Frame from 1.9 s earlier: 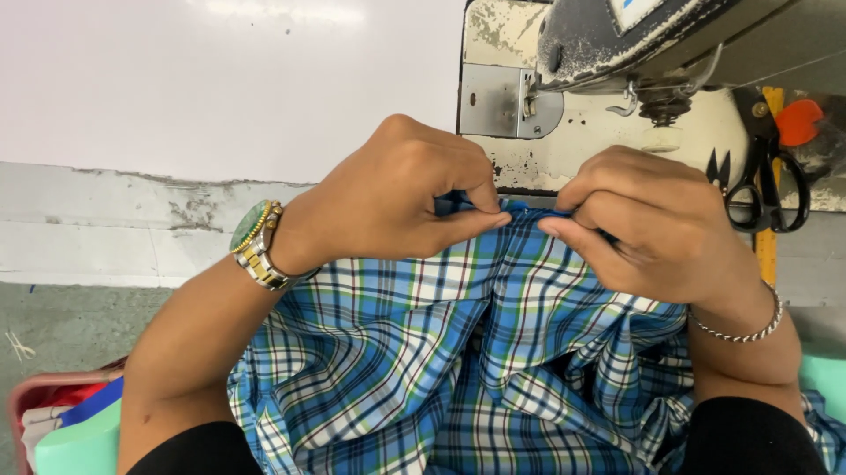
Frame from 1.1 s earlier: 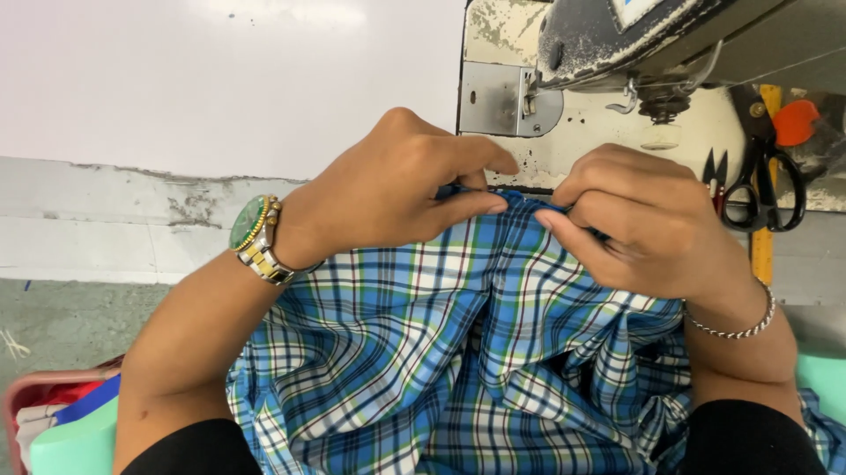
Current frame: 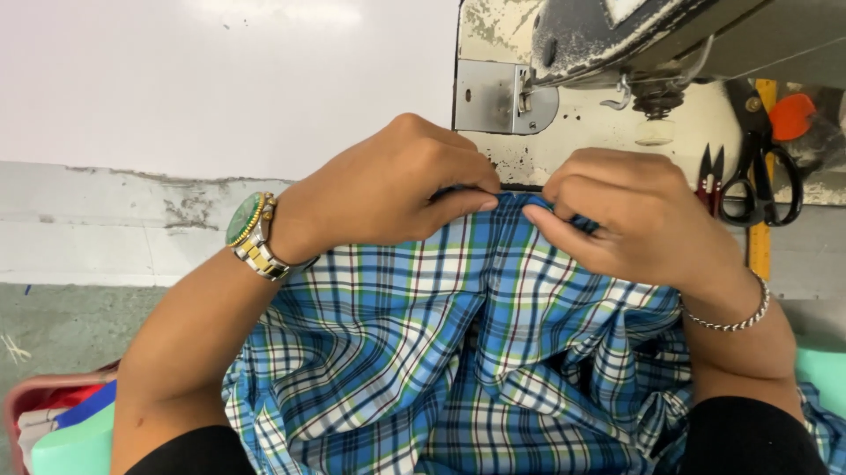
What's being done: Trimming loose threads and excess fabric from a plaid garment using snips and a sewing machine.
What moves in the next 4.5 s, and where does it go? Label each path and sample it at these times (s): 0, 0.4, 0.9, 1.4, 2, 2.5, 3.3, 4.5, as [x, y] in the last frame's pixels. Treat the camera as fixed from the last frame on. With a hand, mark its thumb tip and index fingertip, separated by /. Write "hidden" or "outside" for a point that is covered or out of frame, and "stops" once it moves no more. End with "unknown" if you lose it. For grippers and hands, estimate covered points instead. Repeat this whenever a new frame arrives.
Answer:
blue plaid garment: [471, 343] [471, 344] [488, 369] [491, 358] [472, 335] [457, 319] [458, 326] [453, 330]
red-handled thread snips: [710, 182] [715, 186] [719, 190] [747, 198] [555, 171] [533, 159] [523, 174] [525, 176]
left hand: [498, 208]/[492, 207] [481, 199]/[475, 197] [488, 204]/[499, 186] [475, 178]/[475, 183] [478, 178]/[483, 170] [481, 168]/[499, 157] [495, 187]/[515, 170] [496, 191]/[487, 196]
right hand: [527, 215]/[560, 214] [614, 168]/[632, 169] [695, 177]/[723, 179] [739, 205]/[737, 218] [521, 176]/[530, 151] [511, 182]/[527, 148] [510, 181]/[523, 165] [524, 185]/[539, 167]

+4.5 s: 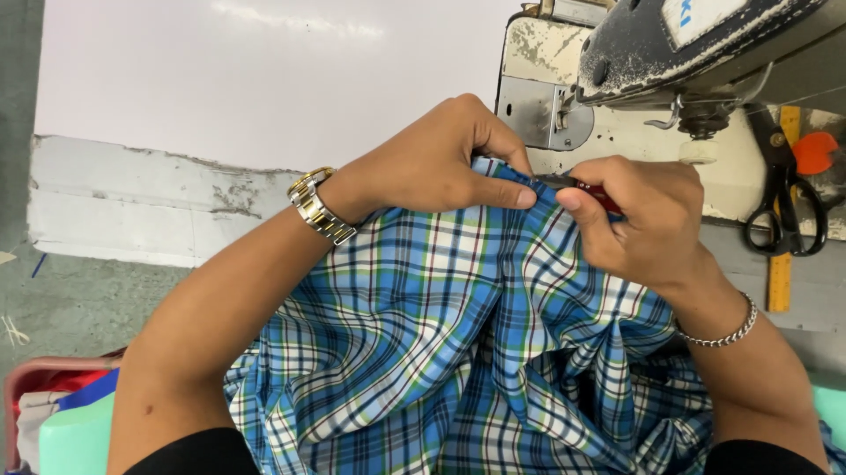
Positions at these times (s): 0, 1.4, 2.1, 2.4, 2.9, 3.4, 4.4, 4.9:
red-handled thread snips: [576, 189] [571, 196] [566, 203] [565, 201] [562, 201] [564, 199] [559, 206] [558, 206]
left hand: [542, 203]/[531, 208] [543, 209]/[502, 206] [543, 225]/[486, 204] [544, 226]/[500, 212] [544, 227]/[483, 201] [539, 217]/[494, 215] [536, 223]/[487, 217] [527, 222]/[474, 212]
right hand: [566, 200]/[577, 186] [556, 214]/[569, 184] [548, 217]/[561, 196] [551, 214]/[563, 199] [546, 217]/[556, 198] [550, 216]/[560, 195] [543, 222]/[556, 200] [540, 224]/[555, 200]

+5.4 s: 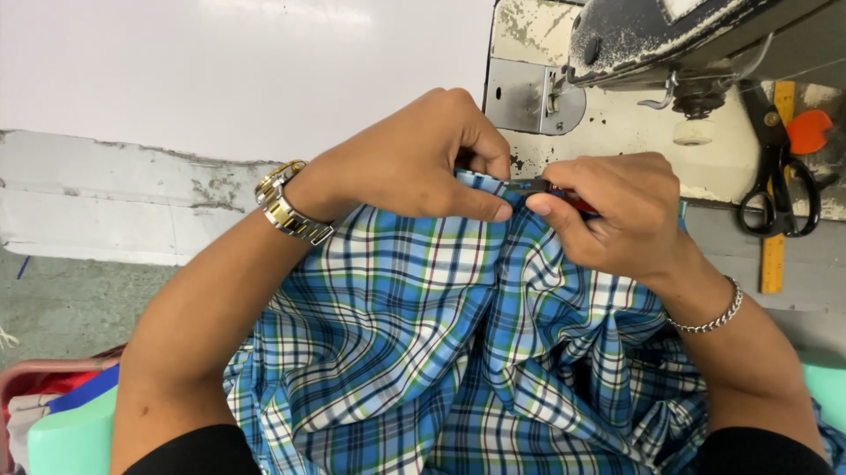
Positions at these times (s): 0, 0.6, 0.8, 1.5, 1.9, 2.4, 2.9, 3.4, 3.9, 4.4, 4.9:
left hand: [517, 214]/[459, 201] [516, 225]/[457, 202] [512, 222]/[446, 203] [519, 226]/[441, 190] [522, 226]/[442, 190] [526, 231]/[443, 196] [525, 231]/[444, 189] [522, 231]/[443, 192] [520, 233]/[440, 191] [526, 234]/[446, 194] [526, 240]/[442, 197]
right hand: [536, 209]/[550, 190] [537, 209]/[551, 193] [534, 214]/[549, 188] [530, 214]/[551, 196] [527, 217]/[549, 195] [530, 220]/[548, 199] [528, 216]/[544, 199] [528, 212]/[546, 204] [527, 219]/[543, 198] stops

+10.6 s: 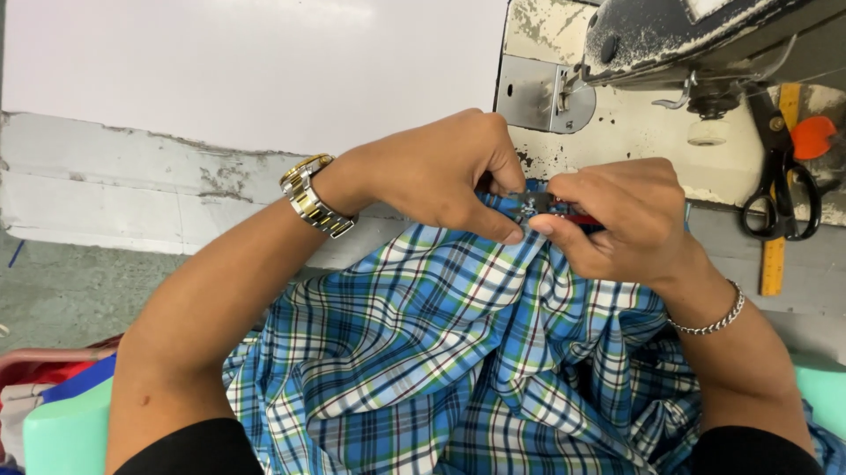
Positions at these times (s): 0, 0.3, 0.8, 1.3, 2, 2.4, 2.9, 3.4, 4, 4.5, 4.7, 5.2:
blue plaid garment: [482, 343] [484, 344] [485, 344] [485, 343] [483, 343] [481, 347] [481, 348] [481, 347] [491, 353] [551, 420] [560, 424] [536, 404]
red-handled thread snips: [558, 206] [557, 210] [560, 205] [560, 207] [558, 206] [556, 209] [556, 209] [550, 210] [558, 212] [608, 241] [613, 241] [574, 230]
left hand: [527, 242]/[458, 190] [528, 243]/[460, 197] [527, 241]/[457, 196] [527, 243]/[459, 196] [528, 242]/[462, 195] [531, 243]/[464, 197] [533, 242]/[467, 198] [532, 242]/[467, 205] [493, 251]/[451, 202] [548, 257]/[551, 221] [555, 252]/[547, 221] [519, 239]/[504, 228]
right hand: [534, 225]/[555, 197] [535, 226]/[553, 199] [539, 222]/[557, 195] [540, 226]/[554, 199] [539, 220]/[553, 204] [534, 225]/[547, 205] [534, 223]/[550, 203] [528, 222]/[543, 205] [531, 224]/[541, 210] [587, 250]/[583, 233] [587, 241]/[585, 234] [546, 229]/[558, 225]

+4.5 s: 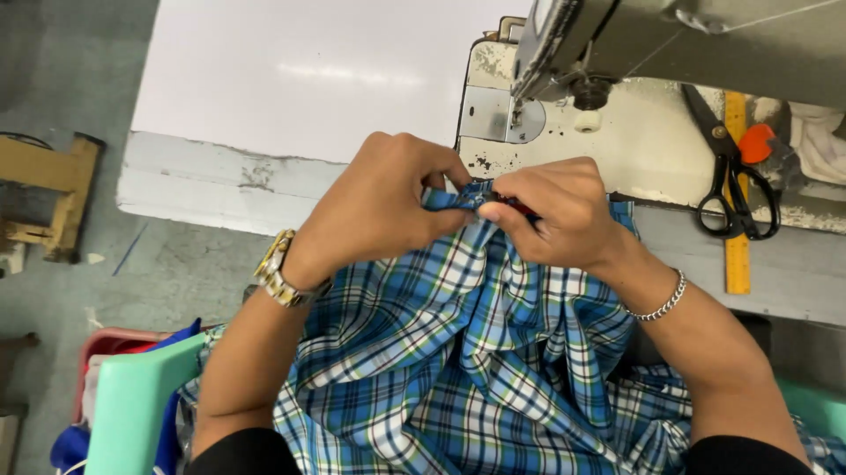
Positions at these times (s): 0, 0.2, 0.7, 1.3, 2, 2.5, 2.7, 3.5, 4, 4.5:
blue plaid garment: [463, 350] [473, 355] [463, 348] [439, 348] [439, 349] [436, 352] stops
red-handled thread snips: [505, 202] [510, 202] [492, 201] [481, 192] [481, 198] stops
left hand: [461, 216]/[467, 190] [469, 213]/[462, 190] [451, 210]/[439, 201] [447, 212]/[437, 198] [446, 216]/[426, 199] [451, 218]/[430, 200] [448, 215]/[425, 199] [450, 218]/[429, 200] [452, 220]/[430, 195] [453, 222]/[438, 191]
right hand: [482, 204]/[493, 200] [482, 197]/[495, 200] [465, 197]/[484, 200] [461, 199]/[472, 186] [460, 196]/[470, 196] stops

